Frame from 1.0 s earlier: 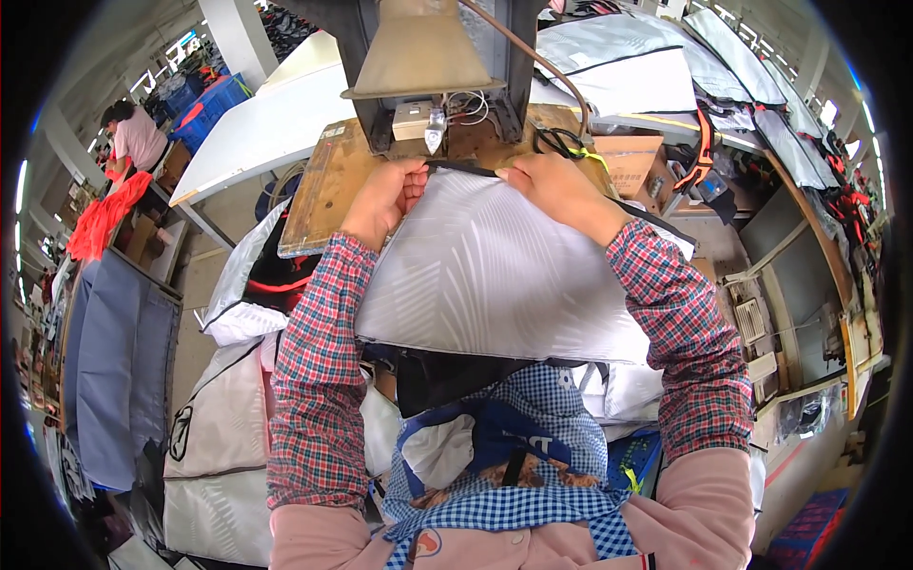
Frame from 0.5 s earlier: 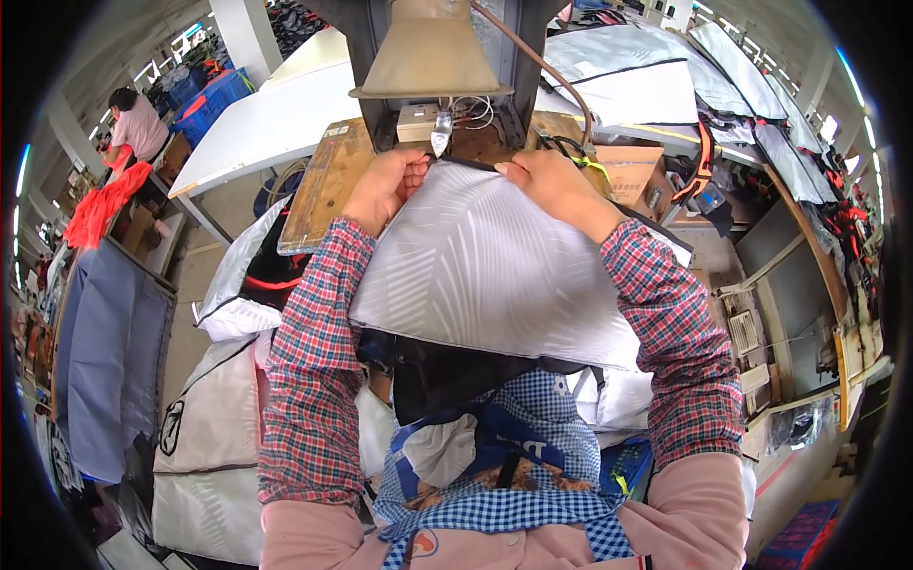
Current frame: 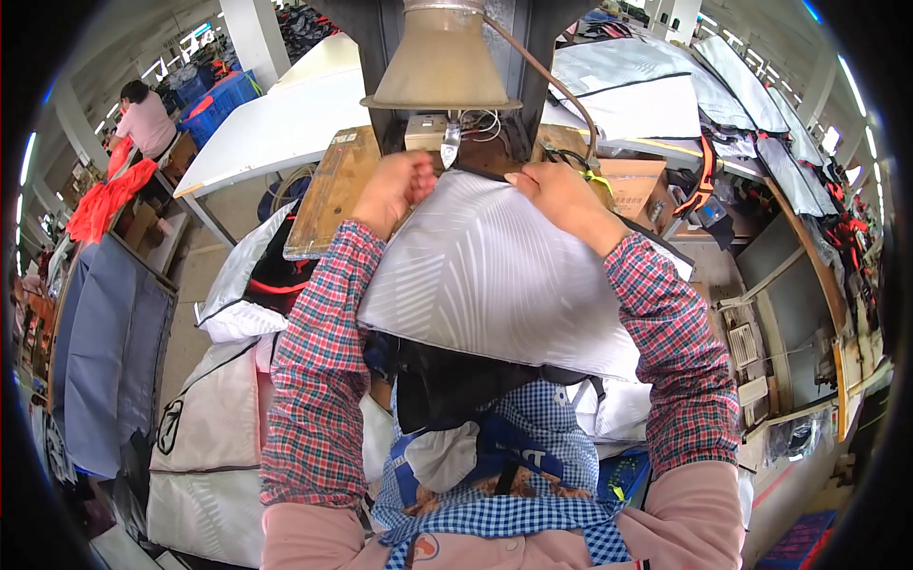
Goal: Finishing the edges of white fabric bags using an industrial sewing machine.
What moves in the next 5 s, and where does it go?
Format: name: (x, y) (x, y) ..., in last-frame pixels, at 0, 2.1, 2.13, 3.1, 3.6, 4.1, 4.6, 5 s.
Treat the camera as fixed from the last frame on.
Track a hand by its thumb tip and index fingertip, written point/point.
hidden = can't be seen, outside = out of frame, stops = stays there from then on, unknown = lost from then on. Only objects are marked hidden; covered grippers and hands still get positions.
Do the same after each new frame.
white fabric bag with black trim: (492, 271) (628, 344) stops
white fabric bag with black trim: (207, 435) (207, 435) (207, 435) (204, 466) (164, 514) (187, 476) (333, 422) (375, 417)
left hand: (418, 150)/(423, 156) (423, 517)/(409, 489) (424, 516)/(412, 489) (255, 460)/(252, 458) unknown
right hand: (515, 177)/(531, 185) (543, 378)/(544, 362) (536, 378)/(536, 362) (533, 380)/(527, 368) (456, 407)/(446, 363) (357, 418)/(347, 397) (406, 372)/(389, 344) (432, 348)/(416, 314)

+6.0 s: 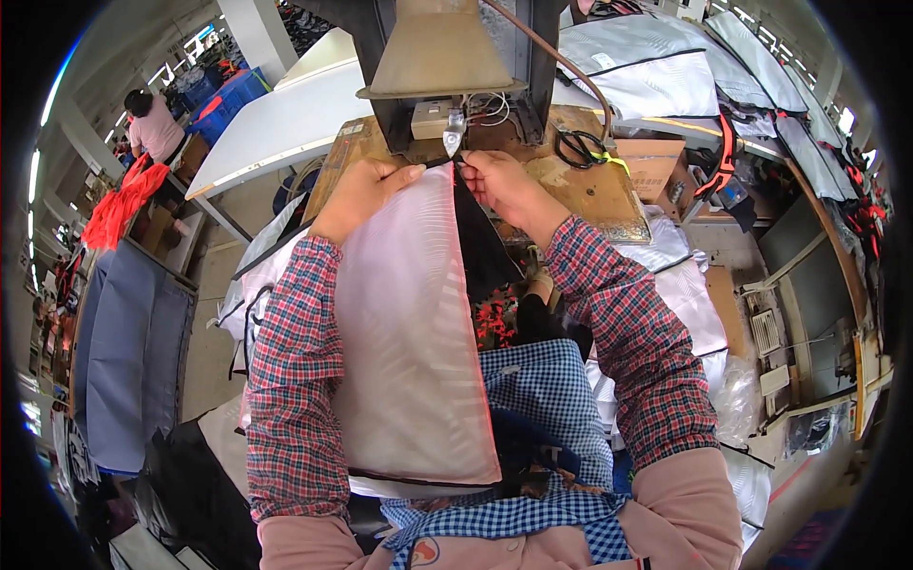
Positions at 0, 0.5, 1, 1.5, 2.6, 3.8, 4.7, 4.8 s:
white fabric bag with black trim: (407, 335) (404, 329) (372, 352) (344, 477) (403, 407) (439, 294) (452, 514) outside
left hand: (418, 172)/(399, 196) (412, 169)/(401, 192) (372, 187)/(366, 215) (391, 290)/(392, 296) (409, 252)/(407, 251) (435, 156)/(432, 157) (345, 199)/(339, 197) (411, 292)/(372, 231)
right hand: (462, 155)/(462, 171) (458, 155)/(457, 164) (513, 175)/(508, 180) (391, 414)/(375, 413) (501, 354)/(497, 322) (466, 152)/(461, 161) (517, 401)/(502, 345) (538, 387)/(531, 350)

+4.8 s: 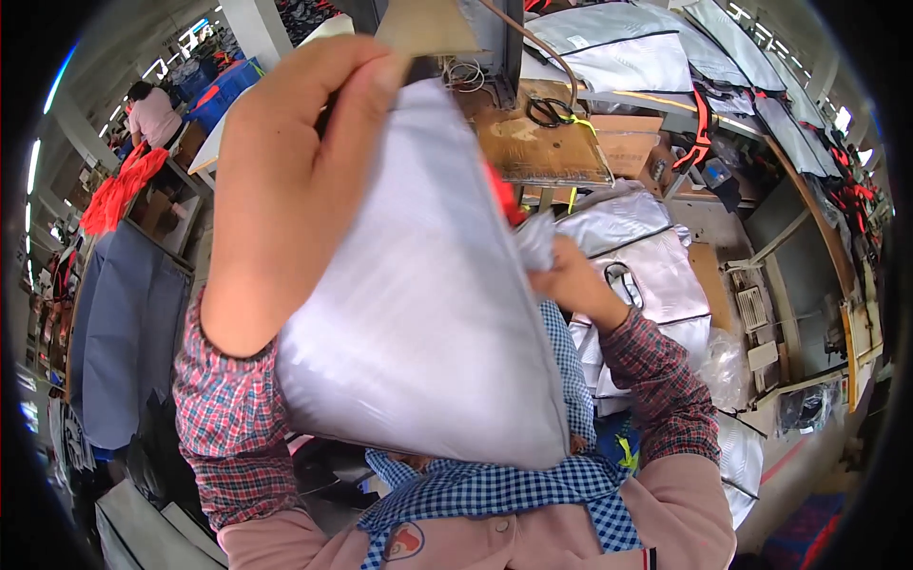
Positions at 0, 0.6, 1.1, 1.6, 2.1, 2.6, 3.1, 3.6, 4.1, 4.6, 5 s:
white fabric bag with black trim: (421, 306) (595, 342) (544, 362) (527, 335) (530, 320) (510, 287) (498, 263) (491, 258) (510, 280) (542, 367) (516, 306)
left hand: (396, 80)/(380, 75) (606, 457)/(606, 434) (623, 473)/(633, 459) (403, 214)/(400, 207) (448, 352)/(459, 343) (428, 125)/(431, 145) (427, 114)/(431, 124) (425, 104)/(430, 113) (417, 153)/(415, 129) (457, 347)/(497, 321) (471, 260)/(485, 249)
right hand: (508, 281)/(500, 249) (680, 301)/(671, 268) (493, 280)/(506, 278) (489, 204)/(509, 220) (504, 171)/(523, 191) (475, 141)/(504, 154) (472, 120)/(498, 132) (469, 114)/(492, 128) (487, 134)/(512, 145) (467, 274)/(471, 258) (544, 297)/(555, 242)

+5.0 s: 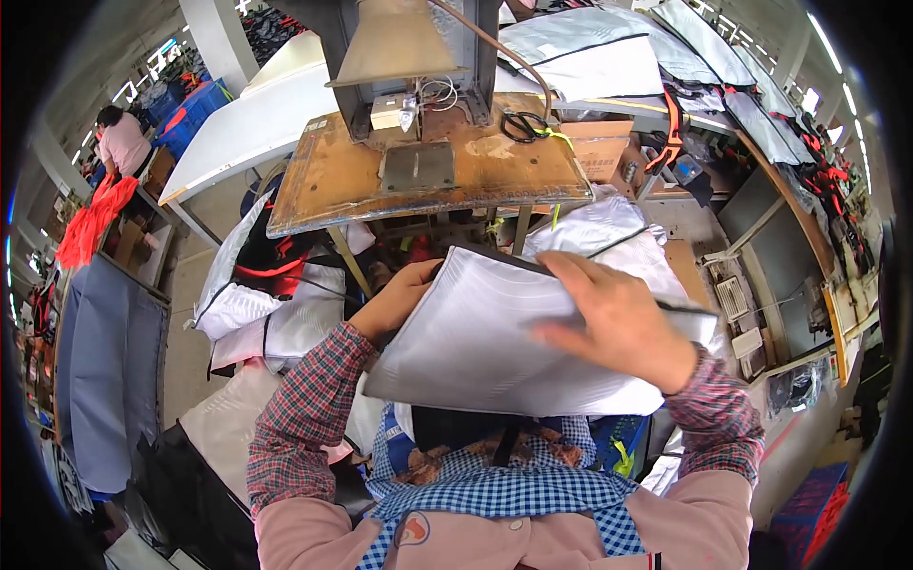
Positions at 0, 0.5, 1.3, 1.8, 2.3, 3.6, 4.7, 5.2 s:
white fabric bag with black trim: (506, 335) (492, 289) (473, 250) (464, 236) (466, 231) (727, 245) (608, 291) (608, 291)
left hand: (454, 289)/(467, 276) (422, 209)/(429, 202) (406, 154)/(412, 163) (404, 140)/(411, 148) (404, 138)/(411, 145) (309, 292)/(311, 296) (341, 358)/(340, 371) (242, 371)/(241, 370)
right hand: (538, 329)/(544, 270) (486, 217)/(519, 217) (455, 160)/(483, 161) (447, 144)/(481, 150) (445, 140)/(480, 146) (817, 151)/(821, 155) (627, 363)/(637, 368) (604, 381)/(605, 385)

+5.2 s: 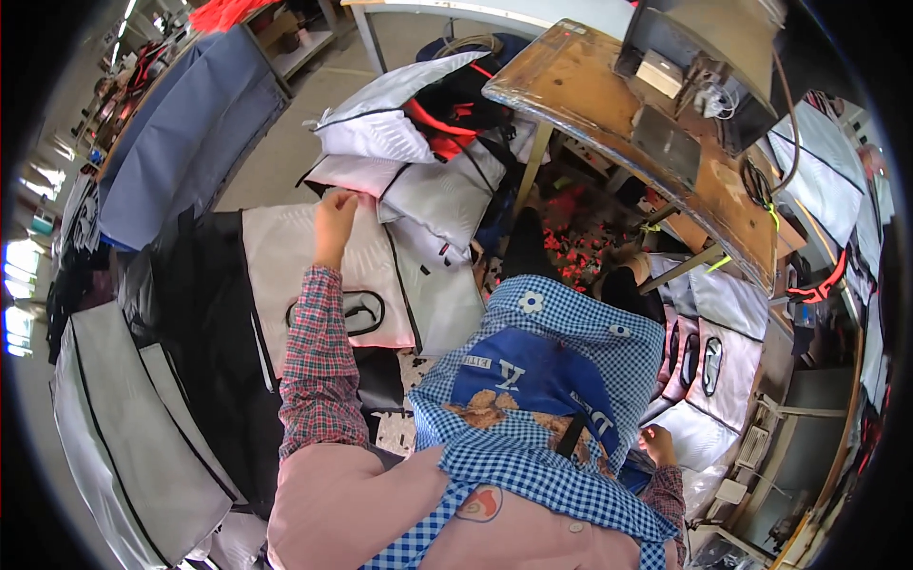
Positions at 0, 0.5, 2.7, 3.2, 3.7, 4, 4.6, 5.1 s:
white fabric bag with black trim: (335, 282) (331, 284) (501, 377) (648, 306) (648, 249) (645, 240) (643, 232) (661, 231)
left hand: (354, 198)/(351, 197) (265, 284)/(254, 295) (601, 233)/(577, 229) (670, 168)/(654, 159) (668, 124)/(649, 120) (667, 114)/(648, 109) (666, 104)/(652, 102) (662, 96)/(649, 95)
right hand: (644, 432)/(641, 435) (644, 421)/(642, 421) (610, 325)/(598, 312) (716, 191)/(697, 181) (699, 132)/(692, 145) (695, 122)/(692, 134) (694, 116)/(691, 122) (718, 115)/(716, 125)

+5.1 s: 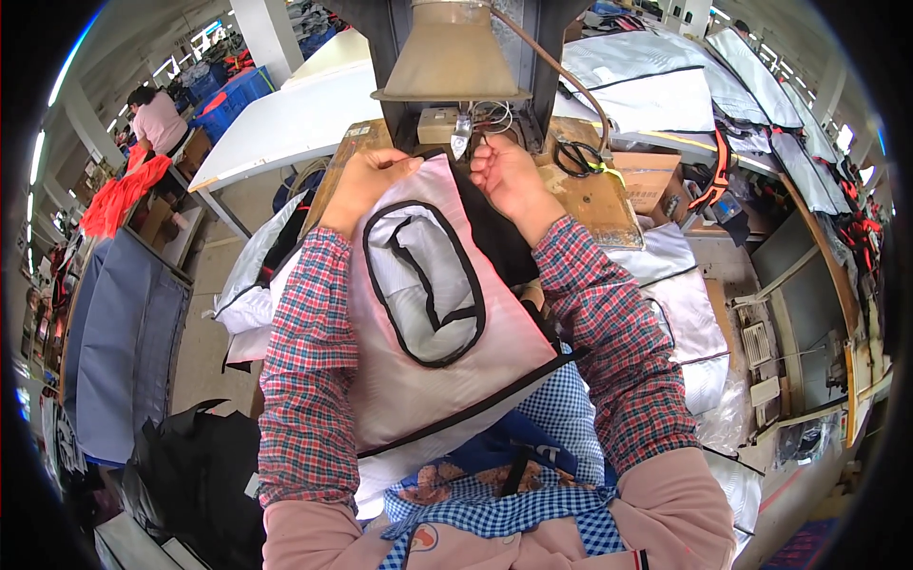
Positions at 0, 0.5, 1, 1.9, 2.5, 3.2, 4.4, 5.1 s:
white fabric bag with black trim: (435, 306) (375, 402) (326, 423) (408, 320) (424, 280) (430, 268) (603, 421) (534, 412)
left hand: (418, 164)/(412, 169) (390, 253)/(395, 255) (211, 458)/(229, 392) (405, 206)/(373, 223) (420, 173)/(392, 186) (421, 159)/(393, 174) (538, 500)/(529, 461) (578, 517)/(573, 500)
right hand: (480, 137)/(482, 149) (452, 361)/(408, 347) (356, 343)/(341, 305) (463, 207)/(465, 201) (468, 161)/(465, 172) (478, 145)/(473, 152) (681, 361)/(680, 329) (509, 310)/(522, 319)

